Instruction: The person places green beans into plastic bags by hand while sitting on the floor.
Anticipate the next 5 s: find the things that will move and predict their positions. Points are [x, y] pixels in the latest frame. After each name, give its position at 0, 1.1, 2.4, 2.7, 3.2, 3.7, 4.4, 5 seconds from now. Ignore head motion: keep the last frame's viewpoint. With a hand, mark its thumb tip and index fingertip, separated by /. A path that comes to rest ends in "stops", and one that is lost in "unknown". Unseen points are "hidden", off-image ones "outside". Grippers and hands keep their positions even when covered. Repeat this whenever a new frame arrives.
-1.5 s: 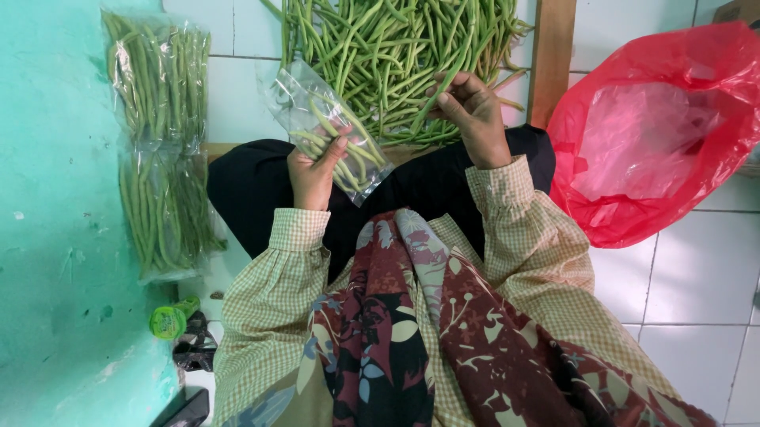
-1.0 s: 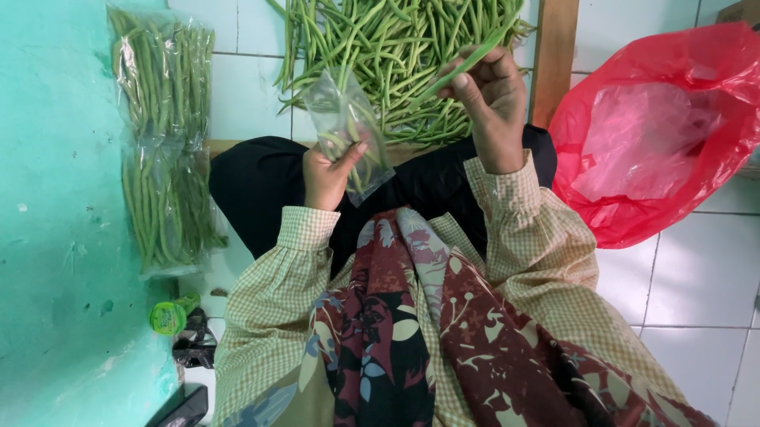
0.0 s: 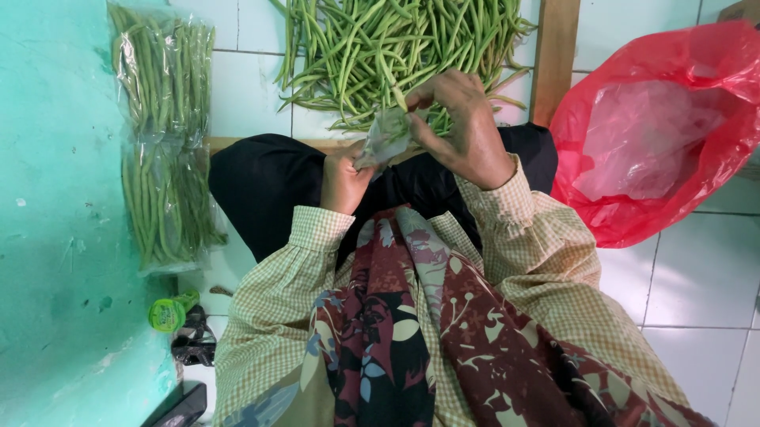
clear plastic bag of green beans: [385, 139] [385, 142] [381, 112] [403, 106] [377, 129] [384, 148] stops
left hand: [377, 158]/[376, 158] [370, 157]/[367, 170] [366, 114]/[373, 89] [398, 148]/[392, 123] [367, 127]/[350, 92] [365, 106]/[369, 93] [379, 104]/[383, 102] [394, 111]/[392, 106]
right hand: [411, 114]/[412, 108] [400, 126]/[407, 116] [418, 138]/[413, 159] [431, 131]/[422, 146] [406, 165]/[398, 163] [420, 164]/[410, 182] [418, 162]/[397, 157] [399, 171]/[392, 160]

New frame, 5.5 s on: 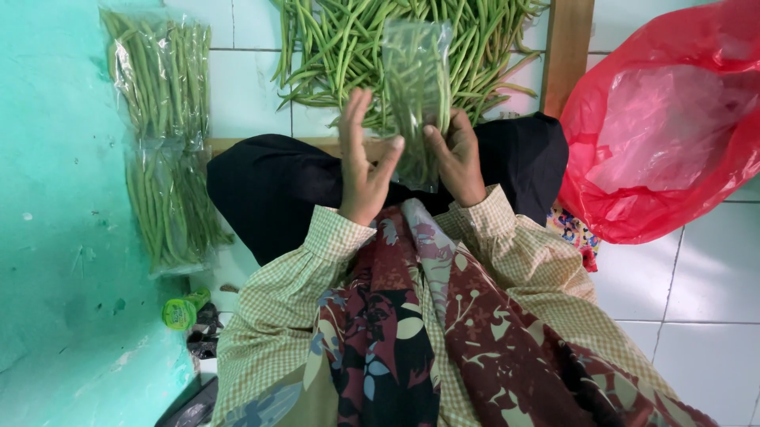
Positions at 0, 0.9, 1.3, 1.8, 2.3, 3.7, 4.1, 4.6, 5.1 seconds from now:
clear plastic bag of green beans: [418, 101] [397, 117] [395, 118] [389, 116] [336, 107] [403, 130] [407, 135] stops
green bean: hidden hidden hidden hidden hidden [509, 15] [491, 37] [465, 57] [429, 96]
left hand: [398, 135]/[367, 92] [392, 136]/[401, 113] [377, 123]/[386, 115] [402, 145]/[403, 132] [346, 132]/[353, 122] [386, 162]/[366, 186] [389, 167]/[370, 190] [389, 167]/[371, 189] [387, 166]/[374, 184]
right hand: [432, 127]/[434, 118] [414, 147]/[414, 129] [408, 157]/[412, 146] [406, 149]/[409, 136] [460, 104]/[445, 92] outside outside [490, 28]/[488, 23] [438, 87]/[450, 92]

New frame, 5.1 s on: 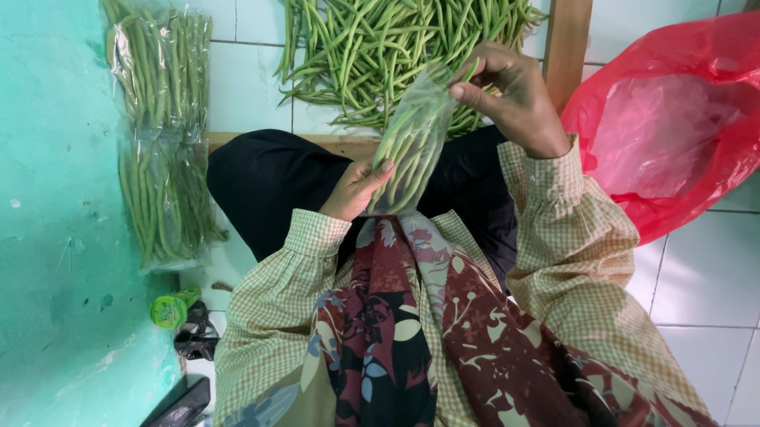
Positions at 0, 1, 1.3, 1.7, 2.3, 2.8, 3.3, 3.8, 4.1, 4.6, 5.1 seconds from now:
clear plastic bag of green beans: [412, 140] [404, 137] [397, 127] [407, 132] [419, 137] [415, 134] [457, 78] [325, 108] [204, 174] [150, 208] [169, 206]
left hand: [390, 165]/[376, 183] [387, 152]/[385, 172] [382, 149]/[398, 143] [408, 173]/[410, 159] [412, 181]/[413, 171] [413, 166]/[412, 176] [399, 161]/[376, 117] [287, 185]/[280, 162] [199, 240]/[176, 223] [206, 235]/[153, 228] [204, 225]/[156, 221]
right hand: [446, 88]/[458, 94] [438, 88]/[436, 78] [419, 114]/[419, 88] [443, 86]/[446, 94] [458, 73]/[467, 78] [405, 133]/[398, 115] [465, 63]/[464, 64] [330, 73]/[316, 69] [176, 134]/[167, 134] [160, 196]/[138, 167] [155, 218]/[117, 201]

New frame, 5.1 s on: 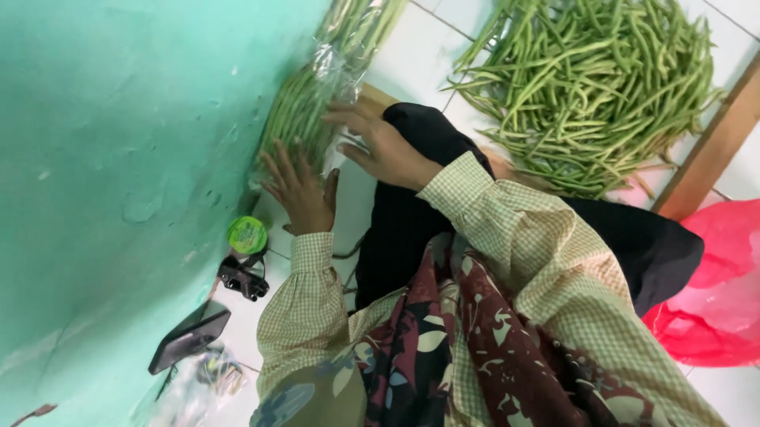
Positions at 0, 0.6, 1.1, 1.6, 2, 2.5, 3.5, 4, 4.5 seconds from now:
clear plastic bag: hidden hidden hidden hidden hidden outside [644, 255] [649, 255] [637, 249]
left hand: [338, 166]/[298, 141] [495, 172]/[500, 144] [656, 254]/[702, 235] [655, 296]/[665, 276] [663, 293]/[668, 278] [629, 312]/[667, 306] [605, 216]/[599, 214] [598, 213]/[589, 211] [594, 197]/[583, 201]
right hand: [337, 143]/[320, 111] [607, 203]/[610, 189] [751, 298]/outside [650, 283]/[658, 275] [650, 272]/[662, 285] outside [695, 276]/[725, 261] [622, 259]/[663, 233] [639, 255]/[682, 235]

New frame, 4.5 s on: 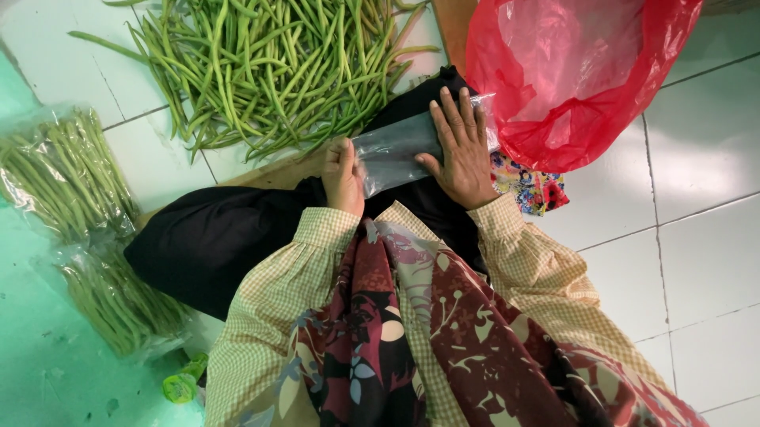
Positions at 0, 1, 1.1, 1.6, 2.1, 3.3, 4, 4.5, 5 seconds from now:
clear plastic bag: [418, 145] [425, 144] [425, 145] [430, 142] [321, 137] [194, 139] [206, 144] [215, 144] [217, 142]
green bean: hidden hidden hidden hidden hidden hidden [292, 24] [260, 48] [269, 80]
left hand: [347, 139]/[348, 147] [421, 156]/[408, 113] [413, 154]/[401, 113] [384, 153]/[373, 134] [312, 147]/[264, 110] [166, 142]/[172, 130] [187, 146]/[186, 133] [207, 149]/[198, 146] [212, 147]/[197, 146]
right hand: [412, 157]/[431, 102] [445, 134]/[441, 98] [455, 127]/[450, 91] [482, 123]/[493, 119] [346, 119]/[351, 112] [312, 102]/[297, 97] [295, 41]/[283, 23] [256, 42]/[252, 23] [236, 96]/[230, 88]

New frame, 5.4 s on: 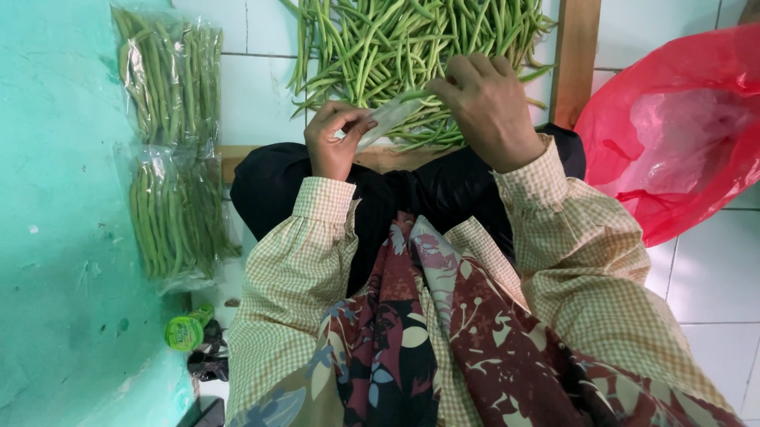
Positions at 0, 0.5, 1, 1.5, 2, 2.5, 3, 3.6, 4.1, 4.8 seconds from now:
clear plastic bag: [387, 119] [380, 117] [368, 106] [371, 106] [372, 108] [376, 108] [379, 108] [377, 121] [373, 108] [371, 106]
green bean: hidden hidden hidden hidden hidden [463, 73] [433, 86] hidden hidden hidden
left hand: [376, 118]/[369, 109] [370, 113]/[366, 108] [359, 104]/[355, 99] [362, 104]/[356, 99] [364, 107]/[357, 102] [367, 110]/[361, 105] [370, 112]/[364, 105] [374, 116]/[369, 109] [362, 106]/[357, 101] [359, 106]/[354, 101]
right hand: [444, 82]/[436, 83] [417, 57]/[421, 56] [404, 106]/[407, 91] [497, 54]/[495, 48] [421, 134]/[425, 125] [481, 79]/[477, 63] [456, 79]/[455, 70] [405, 99]/[393, 100] [397, 113]/[398, 96] [519, 41]/[519, 35]

